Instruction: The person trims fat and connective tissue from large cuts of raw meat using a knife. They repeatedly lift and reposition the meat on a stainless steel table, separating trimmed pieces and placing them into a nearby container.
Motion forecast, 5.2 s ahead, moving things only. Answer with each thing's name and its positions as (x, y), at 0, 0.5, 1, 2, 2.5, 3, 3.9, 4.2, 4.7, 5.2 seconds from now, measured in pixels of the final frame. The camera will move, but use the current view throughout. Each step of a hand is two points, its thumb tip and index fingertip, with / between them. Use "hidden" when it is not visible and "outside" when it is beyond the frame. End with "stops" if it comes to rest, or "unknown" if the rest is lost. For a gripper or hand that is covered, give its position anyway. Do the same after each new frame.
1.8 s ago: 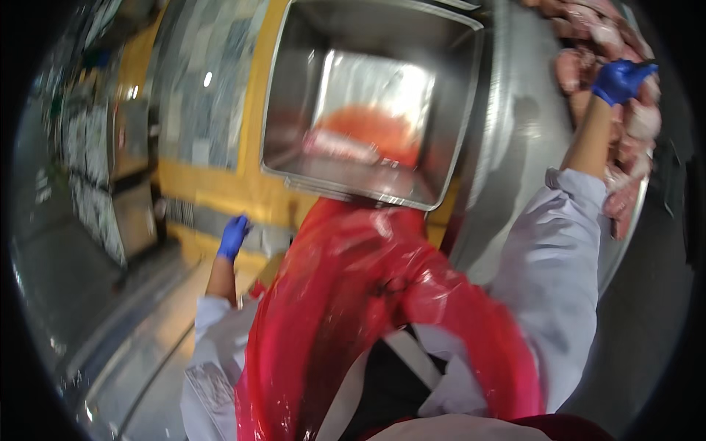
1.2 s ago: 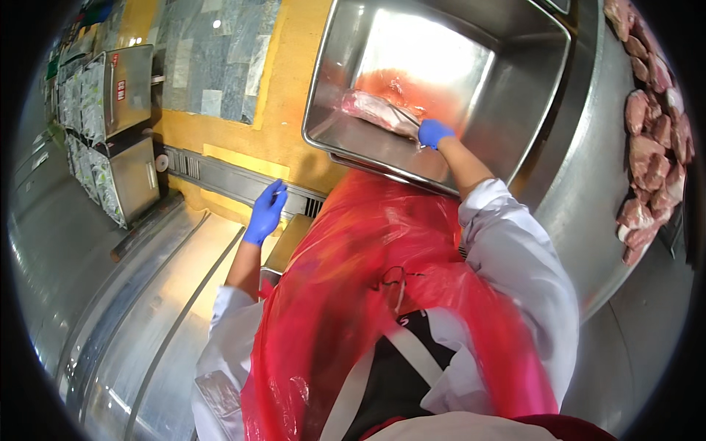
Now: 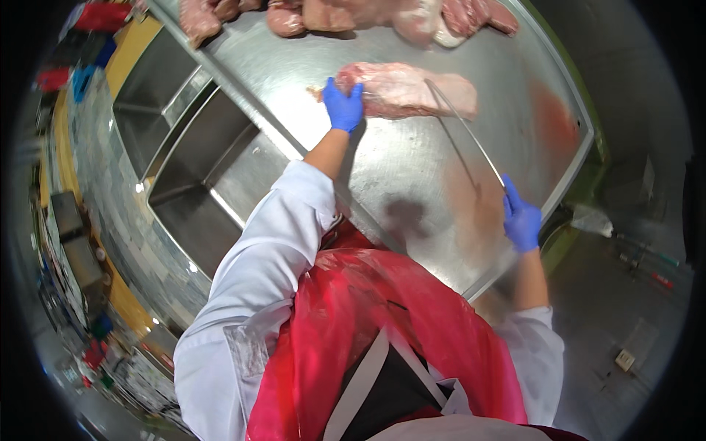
long metal meat hook: (469, 135) (539, 155) (555, 186) (383, 97) (285, 23) (180, 111) (222, 276) (196, 262) (147, 239) (153, 210)
long raw pork loin: (406, 92) (306, 56) stops
thin clear plastic wrap: (406, 92) (414, 82) (396, 78) hidden hidden outside hidden hidden hidden hidden
left hand: (358, 84)/(330, 78) (405, 47)/(401, 31) (452, 111)/(448, 105) unknown
right hand: (503, 198)/(503, 176) (489, 197)/(498, 186) (511, 235)/(521, 226) (419, 169)/(417, 149) (322, 55)/(327, 59) (244, 124)/(244, 130) (249, 274)/(254, 270) (228, 272)/(233, 268) (165, 250)/(171, 247) (159, 225)/(168, 225)

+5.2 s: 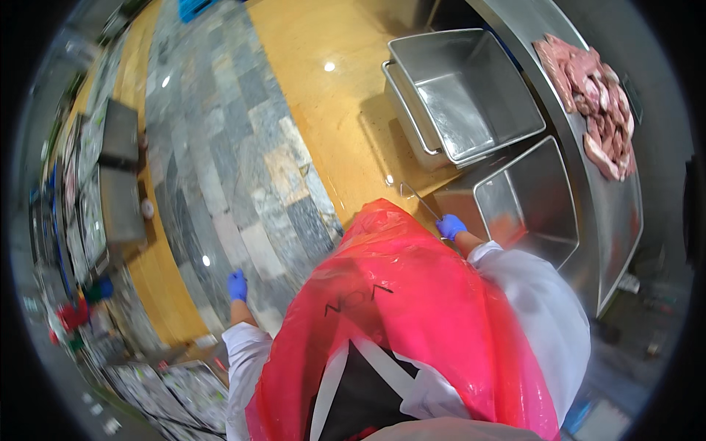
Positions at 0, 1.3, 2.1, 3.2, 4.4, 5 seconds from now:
long metal meat hook: (419, 200) outside outside hidden hidden outside
left hand: (239, 267)/(242, 273) outside outside outside outside outside
right hand: (435, 222)/(441, 226) (352, 3)/(357, 9) outside outside outside outside

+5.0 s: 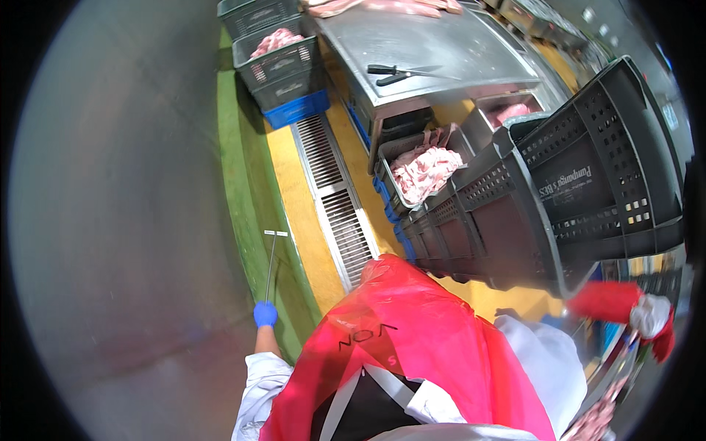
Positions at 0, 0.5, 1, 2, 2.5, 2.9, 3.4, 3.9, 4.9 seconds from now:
long metal meat hook: (271, 266) (265, 127) (218, 30) hidden hidden hidden hidden hidden hidden
black-handled butcher knife: (406, 74) (406, 74) (406, 74) (424, 76) (422, 70) (418, 63) (383, 52) (362, 10) (352, 21)
black-handled honing steel: (403, 72) (403, 72) (403, 72) (403, 72) (412, 65) (382, 49) (379, 62) (367, 12) hidden
left hand: (268, 301)/(267, 306) (247, 165)/(249, 175) (205, 53)/(204, 61) (316, 20)/(321, 14) (387, 64)/(390, 66) (349, 50)/(349, 51) (347, 54)/(348, 54) (346, 21)/(347, 26) (318, 14)/(319, 14)
right hand: (485, 311)/(490, 306) (394, 247)/(395, 251) (381, 68)/(383, 65) (424, 89)/(429, 90) (403, 93)/(417, 93) (392, 74)/(397, 79) (376, 69)/(390, 68) (363, 39)/(368, 25) (359, 37)/(357, 41)

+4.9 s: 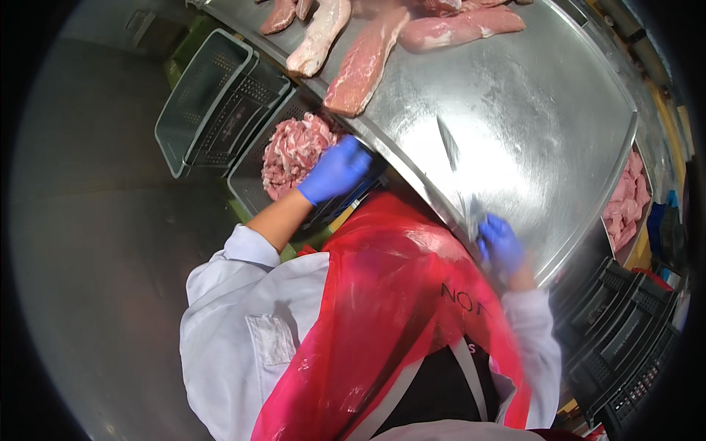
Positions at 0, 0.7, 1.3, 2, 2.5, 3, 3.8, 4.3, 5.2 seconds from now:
black-handled butcher knife: (460, 182) (544, 187) (540, 187) (554, 208) (604, 323) (583, 197) (533, 136) (526, 142) (460, 199)
black-handled honing steel: hidden (273, 48) (271, 68) stops
raw pork loin with white fat side: (366, 62) (366, 62) (366, 62) (372, 69) (444, 108) (486, 122) (494, 124) (486, 131) (471, 136)
left hand: (367, 159)/(362, 146) (314, 51)/(295, 50) (286, 93)/(277, 96) (381, 62)/(361, 52) (434, 75)/(450, 83) (522, 112)/(518, 90) (527, 108)/(540, 96) (528, 109)/(541, 98) (511, 123)/(524, 102)
right hand: (482, 221)/(478, 226) (523, 226)/(515, 226) (522, 227)/(513, 226) (521, 250)/(518, 248) (573, 330)/(571, 326) (580, 196)/(575, 195) (530, 135)/(542, 125) (518, 147)/(532, 135) (443, 226)/(467, 204)

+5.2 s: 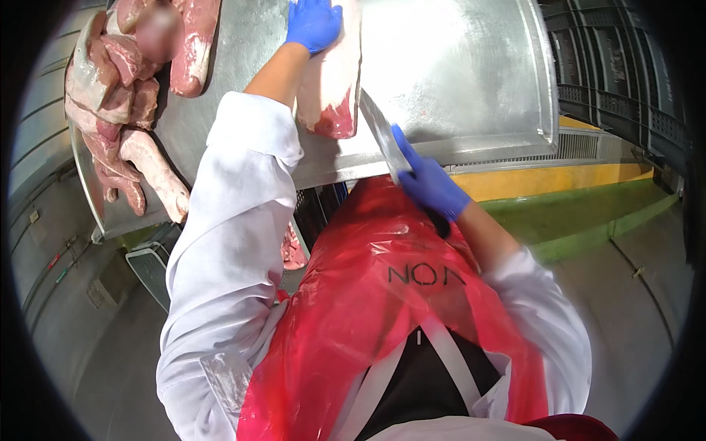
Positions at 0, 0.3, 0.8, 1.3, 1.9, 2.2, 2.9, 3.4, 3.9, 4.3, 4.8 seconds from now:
black-handled butcher knife: (386, 141) (512, 165) (546, 100) outside (430, 69) (398, 105) (390, 142) outside outside (406, 25) (502, 17)
raw pork loin with white fat side: (333, 61) (319, 35) (363, 59) (362, 60) (376, 56) (387, 53) (370, 71) (370, 71) (370, 71) (367, 59) (372, 44)
strip of pork trimming: hidden hidden hidden hidden outside (332, 30) (108, 306) (222, 281) hidden hidden hidden
left hand: (342, 9)/outside (333, 14)/outside (380, 7)/outside outside outside outside (72, 333)/(56, 327) (215, 280)/(213, 280) (359, 180)/(335, 155) (355, 152)/(355, 132) (354, 3)/(337, 7)
right hand: (405, 175)/(401, 128) (515, 213)/(525, 167) (549, 148)/(557, 109) outside (463, 67)/(413, 45) (440, 110)/(392, 88) (416, 156)/(381, 122) outside (432, 17)/outside (417, 41)/(400, 15) (512, 50)/(512, 10)

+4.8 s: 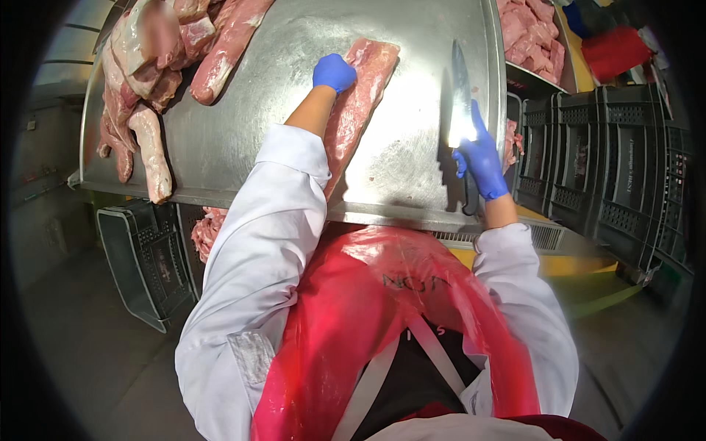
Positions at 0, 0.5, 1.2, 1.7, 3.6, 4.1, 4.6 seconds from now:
black-handled butcher knife: (461, 110) (381, 87) (380, 97) (384, 116) (344, 204) (279, 135) (285, 157)
raw pork loin with white fat side: (355, 110) (355, 119) (347, 124) (342, 124) (298, 132) stops
thin strip of pork trimming: hidden hidden (354, 77) (339, 83) (233, 153) (250, 158) (255, 162)
left hand: (354, 71)/(341, 70) (353, 77)/(351, 81) (351, 67)/(345, 71) (333, 63)/(333, 67) (202, 150)/(198, 141) (258, 154)/(259, 143) (260, 160)/(257, 145)
right hand: (460, 139)/(474, 105) (390, 101)/(386, 75) (394, 111)/(377, 80) (410, 131)/(383, 101) (387, 216)/(354, 193) (289, 147)/(280, 116) (301, 167)/(284, 140)

